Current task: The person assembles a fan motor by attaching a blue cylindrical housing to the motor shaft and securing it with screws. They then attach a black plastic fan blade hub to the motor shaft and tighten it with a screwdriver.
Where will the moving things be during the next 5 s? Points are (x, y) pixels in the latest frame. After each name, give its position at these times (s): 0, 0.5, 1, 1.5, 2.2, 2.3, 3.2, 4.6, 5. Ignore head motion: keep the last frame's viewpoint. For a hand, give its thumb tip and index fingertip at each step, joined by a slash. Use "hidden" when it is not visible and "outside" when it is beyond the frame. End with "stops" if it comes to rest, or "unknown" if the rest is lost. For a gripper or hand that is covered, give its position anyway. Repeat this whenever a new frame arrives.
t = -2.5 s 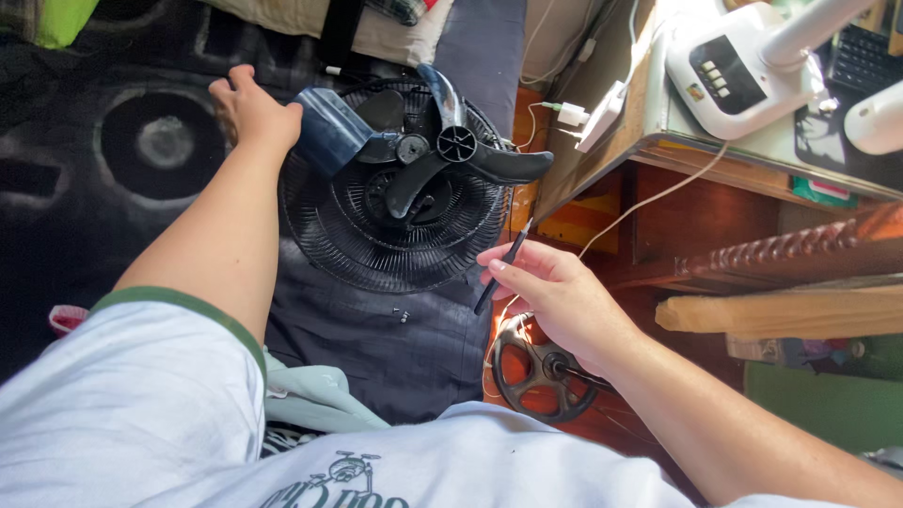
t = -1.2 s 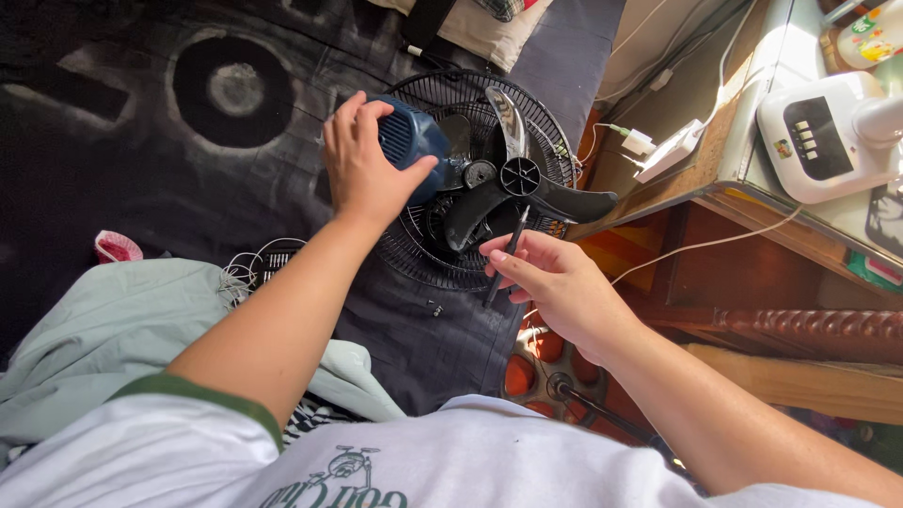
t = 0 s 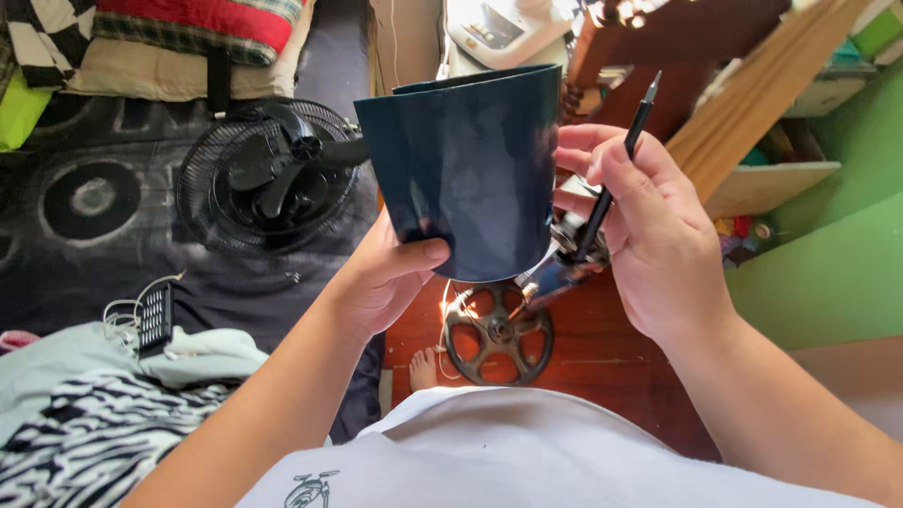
blue cylindrical motor housing: (466, 172) (683, 270) (770, 196) (777, 235) (762, 305) (744, 291) (692, 248) (635, 254) (635, 247)
black precision screwdriver: (618, 167) (768, 264) hidden hidden (863, 325) (841, 310) (784, 268) (718, 216) (726, 216)
fan motor on pedestal stand: (571, 243) (571, 243) (584, 203) (565, 216) (566, 251) (567, 250) (559, 227) (594, 298) (601, 295)
left hand: (447, 247)/(450, 167) (654, 354)/(634, 291) (548, 253)/(534, 239) (487, 258)/(480, 254) (466, 277)/(472, 270) (466, 278)/(472, 272) (473, 258)/(475, 253) (524, 303)/(524, 291) (530, 299)/(523, 243)
right hand: (622, 147)/(600, 177) (707, 339)/(681, 258) (871, 249)/(756, 205) (892, 300)/(790, 235) (811, 326)/(796, 277) (791, 311)/(779, 269) (727, 272)/(731, 231) (669, 301)/(653, 201) (664, 287)/(690, 223)

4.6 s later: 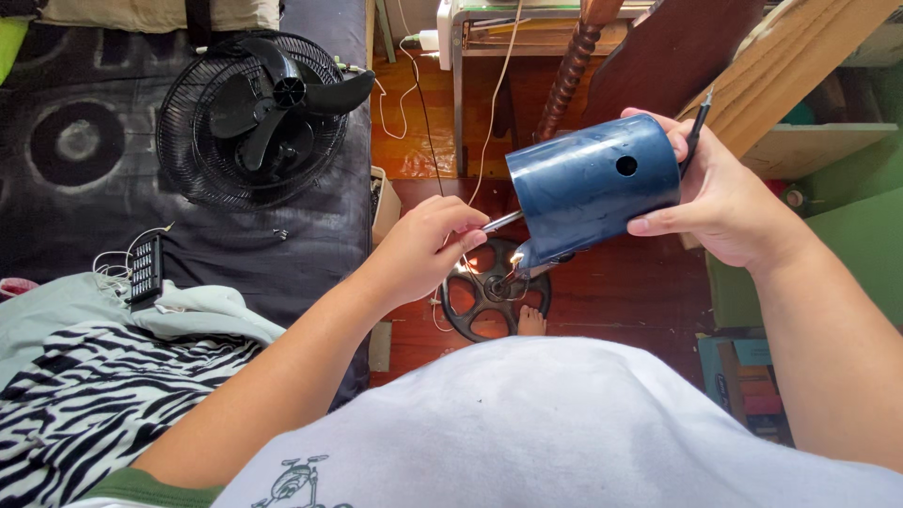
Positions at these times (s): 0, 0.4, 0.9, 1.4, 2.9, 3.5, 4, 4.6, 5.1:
blue cylindrical motor housing: (593, 183) (594, 176) (604, 176) (658, 179) (550, 167) (643, 150) (545, 116) stops
black precision screwdriver: (694, 134) (703, 134) (711, 147) (697, 159) (612, 62) (432, 74) (308, 83) (286, 222) (304, 221)
fan motor on pedestal stand: (550, 233) (553, 230) (568, 262) (688, 251) (513, 213) (613, 199) (475, 173) stops
left hand: (484, 240)/(486, 227) (488, 236)/(482, 175) (575, 255)/(570, 105) (611, 261)/(656, 97) (354, 211)/(342, 175) (301, 230)/(308, 218) (294, 265)/(292, 264) (304, 255)/(301, 253) (305, 250)/(306, 251)
right hand: (633, 234)/(627, 121) (628, 219)/(666, 144) (654, 225)/(666, 152) (646, 242)/(641, 123) (565, 104)/(600, 97) (597, 69)/(615, 71) (294, 114)/(327, 121) (264, 232)/(293, 236) (285, 230)/(317, 235)

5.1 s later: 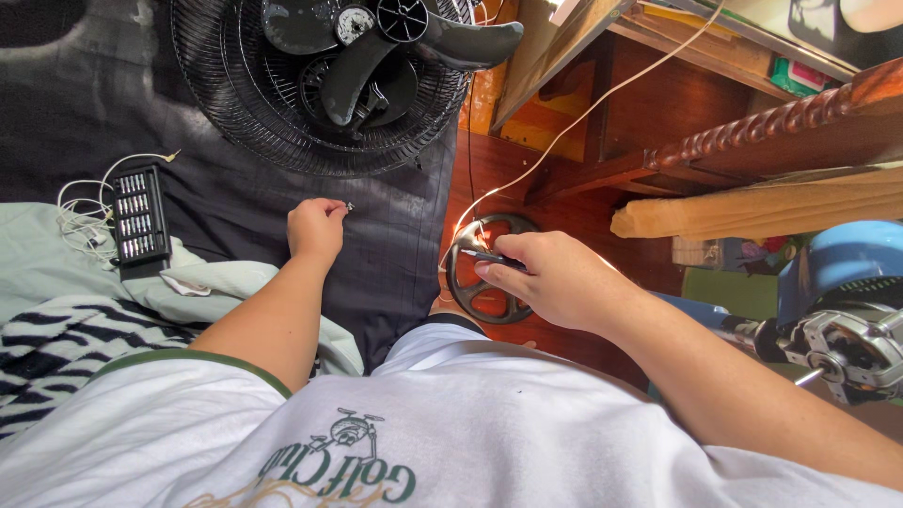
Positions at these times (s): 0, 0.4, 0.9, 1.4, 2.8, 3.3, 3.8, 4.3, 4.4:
black precision screwdriver: (497, 260) (503, 263) (508, 262) (507, 263) (514, 233) (671, 341) outside outside outside
small metal screw: (348, 207) (345, 208) (342, 206) (336, 211) (507, 245) outside outside outside outside
left hand: (344, 208)/(341, 206) (338, 201)/(340, 202) (335, 209)/(335, 210) (326, 215)/(328, 213) (475, 221)/(480, 211) (632, 311)/(627, 292) outside/(890, 415) outside outside
right hand: (477, 272)/(503, 278) (482, 275)/(507, 283) (484, 273)/(514, 289) (484, 276)/(514, 292) (519, 244)/(507, 241) (689, 372)/(651, 324) outside/(901, 441) outside outside

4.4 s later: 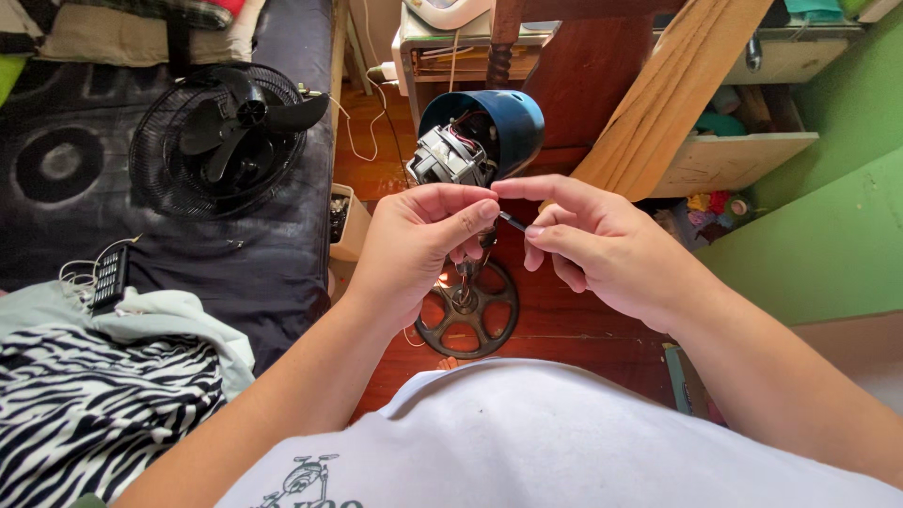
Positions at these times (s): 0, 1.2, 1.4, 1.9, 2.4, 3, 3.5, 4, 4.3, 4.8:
blue cylindrical motor housing: (494, 130) (489, 131) (479, 150) (521, 161) (610, 201) (580, 192) (567, 198) (596, 194) (610, 154) (590, 122)
black precision screwdriver: (531, 234) (694, 129) (686, 131) (642, 165) (663, 191) (638, 203) (613, 212) (642, 190) (661, 161) (681, 125)
fan motor on pedestal stand: (451, 159) (513, 206) (532, 213) (573, 224) (525, 169) stops
small metal screw: (499, 213) (657, 102) (651, 103) (613, 137) (647, 141) (622, 162) (593, 171) (623, 145) (640, 103) (669, 68)
left hand: (489, 206)/(494, 201) (500, 168)/(464, 63) (483, 197)/(451, 95) (502, 232)/(511, 101) (562, 260)/(614, 143) (624, 243)/(637, 197) (570, 237)/(612, 193) (592, 212)/(654, 174) (601, 174)/(677, 121) (560, 146)/(614, 57)
right hand: (534, 231)/(499, 188) (697, 129)/(659, 99) (689, 128)/(653, 102) (642, 160)/(612, 133) (662, 169)/(647, 135) (638, 182)/(623, 159) (609, 193)/(590, 174) (642, 170)/(625, 142) (661, 125)/(640, 101) (682, 103)/(671, 66)

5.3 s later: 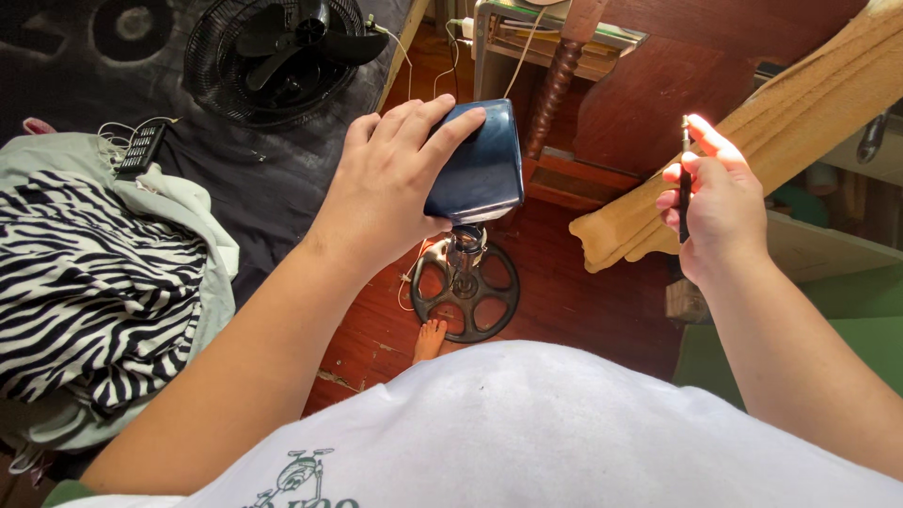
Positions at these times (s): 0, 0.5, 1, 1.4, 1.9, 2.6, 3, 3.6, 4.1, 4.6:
blue cylindrical motor housing: (466, 162) (448, 164) (450, 152) (469, 159) (487, 145) (469, 151) (473, 157) (468, 198) (465, 187) (479, 214)
black precision screwdriver: (684, 183) (560, 134) (559, 127) (575, 141) (580, 160) (554, 178) (563, 176) (543, 187) (527, 147) (551, 168)
fan motor on pedestal stand: (466, 233) (466, 233) (468, 219) (473, 230) (477, 222) (462, 228) (462, 236) (454, 285) (443, 256) (456, 288)
small metal screw: (686, 123) (541, 78) (543, 74) (562, 92) (572, 123) (544, 151) (551, 149) (528, 165) (512, 115) (537, 139)
left hand: (446, 227)/(476, 114) (432, 237)/(389, 176) (492, 234)/(475, 229) (483, 245)/(477, 239) (482, 251)/(477, 225) (470, 252)/(472, 224) (427, 218)/(418, 203) (483, 210)/(484, 156) (439, 119)/(458, 122) (466, 283)/(503, 157)
right hand: (690, 164)/(692, 120) (561, 123)/(550, 76) (558, 119)/(550, 73) (580, 140)/(574, 91) (581, 177)/(585, 123) (557, 204)/(556, 150) (564, 200)/(562, 150) (547, 214)/(538, 163) (531, 174)/(525, 114) (560, 198)/(552, 142)

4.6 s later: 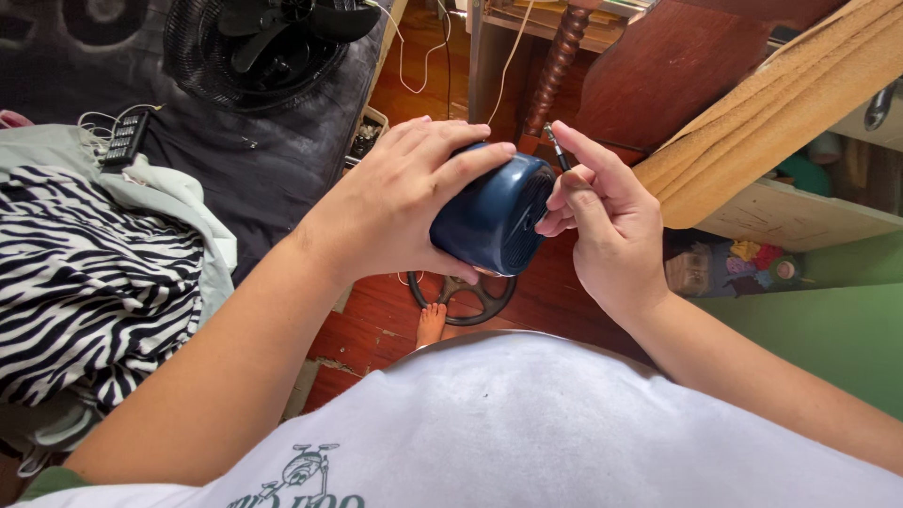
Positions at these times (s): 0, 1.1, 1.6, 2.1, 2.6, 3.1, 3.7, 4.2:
blue cylindrical motor housing: (487, 209) (568, 216) (589, 213) (556, 209) (603, 233) (637, 265) (599, 273) (592, 267)
black precision screwdriver: (562, 158) hidden hidden hidden (628, 184) (649, 212) (635, 244) (626, 239)
fan motor on pedestal stand: (463, 286) (441, 175) stops
small metal screw: (547, 127) hidden hidden hidden hidden (641, 194) (628, 211) (621, 205)
left hand: (473, 281)/(513, 149) (564, 239)/(619, 220) (615, 246)/(661, 234) (548, 247)/(615, 232) (612, 274)/(676, 268) (628, 302)/(721, 294) (597, 305)/(672, 286) (591, 301)/(663, 285)
right hand: (571, 190)/(563, 130) (599, 184)/(579, 168) (635, 174)/(597, 169) (590, 175)/(573, 146) (645, 207)/(631, 173) (662, 226)/(649, 210) (641, 243)/(628, 218) (634, 238)/(622, 208)

